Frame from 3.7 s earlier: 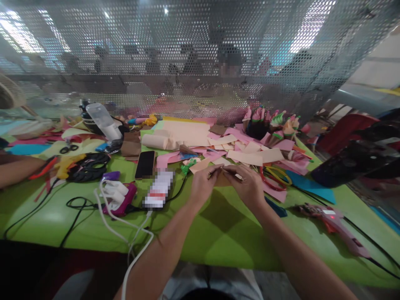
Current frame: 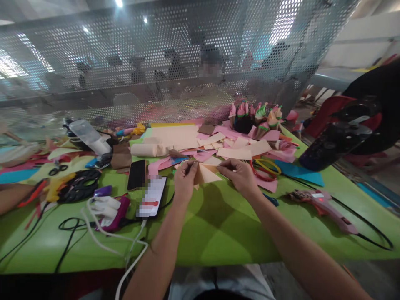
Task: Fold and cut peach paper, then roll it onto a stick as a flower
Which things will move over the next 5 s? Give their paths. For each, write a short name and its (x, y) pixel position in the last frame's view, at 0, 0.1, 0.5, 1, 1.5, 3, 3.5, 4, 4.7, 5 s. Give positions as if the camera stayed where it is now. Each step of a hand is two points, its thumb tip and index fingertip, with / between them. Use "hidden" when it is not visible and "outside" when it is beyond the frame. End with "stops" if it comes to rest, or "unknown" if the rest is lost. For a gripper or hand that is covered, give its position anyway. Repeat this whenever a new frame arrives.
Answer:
folded peach paper: (206, 174) (206, 174) (215, 182) (196, 171) (202, 172) (206, 173) stops
left hand: (198, 162)/(199, 163) (198, 163)/(200, 164) (212, 170)/(213, 171) (188, 160)/(189, 163) (193, 162)/(194, 165) (201, 166)/(203, 167) (208, 171)/(205, 176) (211, 172)/(206, 173) (208, 169)/(203, 174) (205, 167)/(198, 175)
right hand: (216, 167)/(218, 169) (215, 168)/(216, 168) (214, 171)/(212, 175) (221, 163)/(223, 167) (219, 166)/(219, 167) (210, 174)/(213, 177) (212, 171)/(214, 174) (213, 170)/(216, 174) (213, 170)/(216, 174) (221, 163)/(222, 166)

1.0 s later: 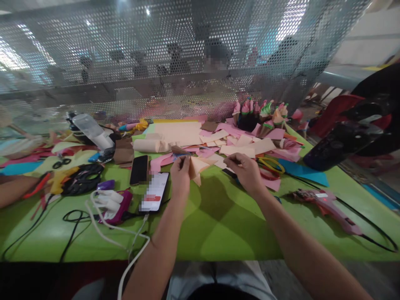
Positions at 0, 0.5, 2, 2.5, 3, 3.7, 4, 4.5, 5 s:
folded peach paper: (198, 167) (204, 168) (209, 170) (211, 168) (210, 168) (209, 170) (210, 168) (216, 176) (219, 174)
left hand: (191, 156)/(191, 159) (196, 159)/(197, 162) (204, 162)/(205, 164) (211, 168)/(207, 172) (214, 169)/(209, 169) (211, 165)/(206, 171) (207, 163)/(200, 172) (217, 174)/(212, 181) (214, 169)/(211, 173)
right hand: (224, 160)/(225, 164) (222, 163)/(222, 164) (213, 170)/(216, 174) (215, 168)/(216, 171) (216, 166)/(219, 171) (216, 167)/(219, 171) (224, 160)/(225, 163) (217, 168)/(219, 170) (220, 165)/(222, 166)

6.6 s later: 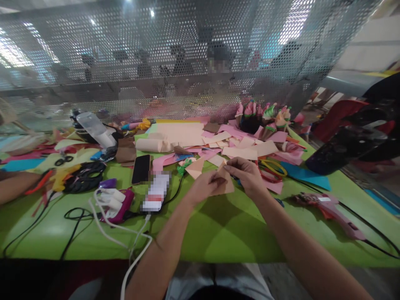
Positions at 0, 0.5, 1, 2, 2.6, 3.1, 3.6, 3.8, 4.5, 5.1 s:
folded peach paper: (224, 181) (225, 185) (222, 178) (214, 166) (213, 168) (212, 168) (214, 166) (213, 166) (213, 172) (213, 172)
left hand: (225, 179)/(222, 183) (227, 186)/(222, 189) (223, 176)/(218, 180) (212, 166)/(212, 165) (215, 167)/(214, 166) (214, 168)/(214, 165) (216, 167)/(214, 167) (215, 168)/(213, 168) (211, 165)/(219, 171) (212, 163)/(218, 173)
right hand: (223, 168)/(226, 169) (229, 162)/(231, 163) (228, 160)/(229, 164) (224, 170)/(224, 166) (229, 162)/(225, 159) (223, 169)/(223, 166) (229, 165)/(225, 163) (224, 166)/(224, 166) (226, 168)/(222, 166) (227, 169)/(220, 168)

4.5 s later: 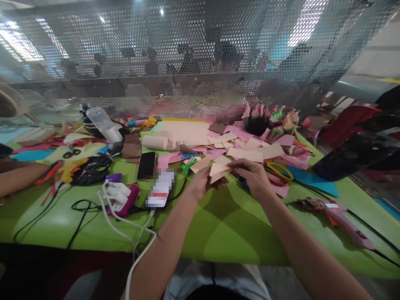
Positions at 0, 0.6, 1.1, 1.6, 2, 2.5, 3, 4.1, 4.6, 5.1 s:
folded peach paper: (219, 172) (219, 171) (221, 165) (221, 165) (221, 165) (221, 165) (221, 164) (227, 162) (230, 160) (235, 166)
left hand: (217, 164)/(225, 171) (218, 162)/(224, 173) (227, 169)/(222, 170) (227, 169)/(223, 169) (225, 168)/(221, 169) (225, 167)/(221, 169) (224, 167)/(218, 170) (226, 168)/(222, 172) (226, 173)/(224, 182) (229, 174)/(226, 185)
right hand: (232, 168)/(228, 166) (233, 169)/(226, 168) (232, 165)/(230, 163) (233, 162)/(231, 168) (232, 162)/(232, 168) (231, 162)/(230, 168) (228, 165)/(228, 169) (227, 168)/(230, 170) (235, 162)/(238, 164) (232, 164)/(234, 166)

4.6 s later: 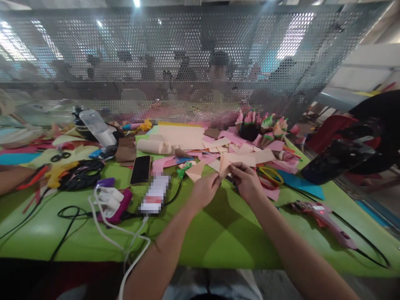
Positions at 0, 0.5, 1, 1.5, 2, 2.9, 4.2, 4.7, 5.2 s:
folded peach paper: (224, 165) (229, 170) (229, 169) (228, 170) (229, 173) (229, 165) (223, 167) (240, 158) (230, 166)
folded peach paper triangle: (195, 171) (195, 171) (195, 171) (195, 171) (195, 171) (199, 175) (209, 175) (211, 168) (204, 168)
left hand: (221, 178)/(218, 187) (224, 178)/(221, 190) (224, 173)/(221, 187) (224, 177)/(221, 184) (220, 178)/(221, 185) (192, 174)/(194, 173) (213, 168)/(212, 169) (204, 170)/(202, 165) (202, 168)/(199, 165)
right hand: (230, 166)/(233, 169) (227, 169)/(228, 170) (230, 167)/(231, 168) (227, 169)/(229, 169) (238, 161)/(236, 162) (229, 167)/(231, 168) (225, 170)/(227, 172) (234, 165)/(238, 162) (230, 171)/(235, 170)

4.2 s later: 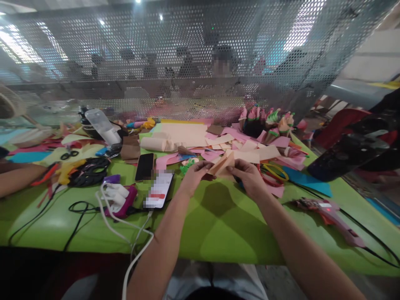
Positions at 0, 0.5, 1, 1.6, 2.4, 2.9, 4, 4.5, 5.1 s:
folded peach paper: (225, 163) (242, 155) (233, 162) (227, 164) (225, 174) (226, 174) (222, 164) (220, 166) (222, 162)
folded peach paper triangle: (211, 172) (213, 164) (207, 165) (211, 167) (220, 174) (223, 174) (222, 163) stops
left hand: (215, 164)/(214, 166) (207, 167)/(205, 162) (205, 165)/(201, 162) (207, 164)/(206, 161) (216, 170)/(219, 165) (219, 169)/(221, 165) (217, 165)/(214, 162) (217, 165)/(218, 169) (214, 163)/(212, 171)
right hand: (227, 167)/(230, 168) (236, 162)/(241, 158) (232, 168)/(237, 167) (229, 171)/(226, 159) (225, 169)/(223, 168) (224, 169)/(223, 168) (226, 168)/(226, 171) (224, 167)/(217, 163) (226, 166)/(228, 170)

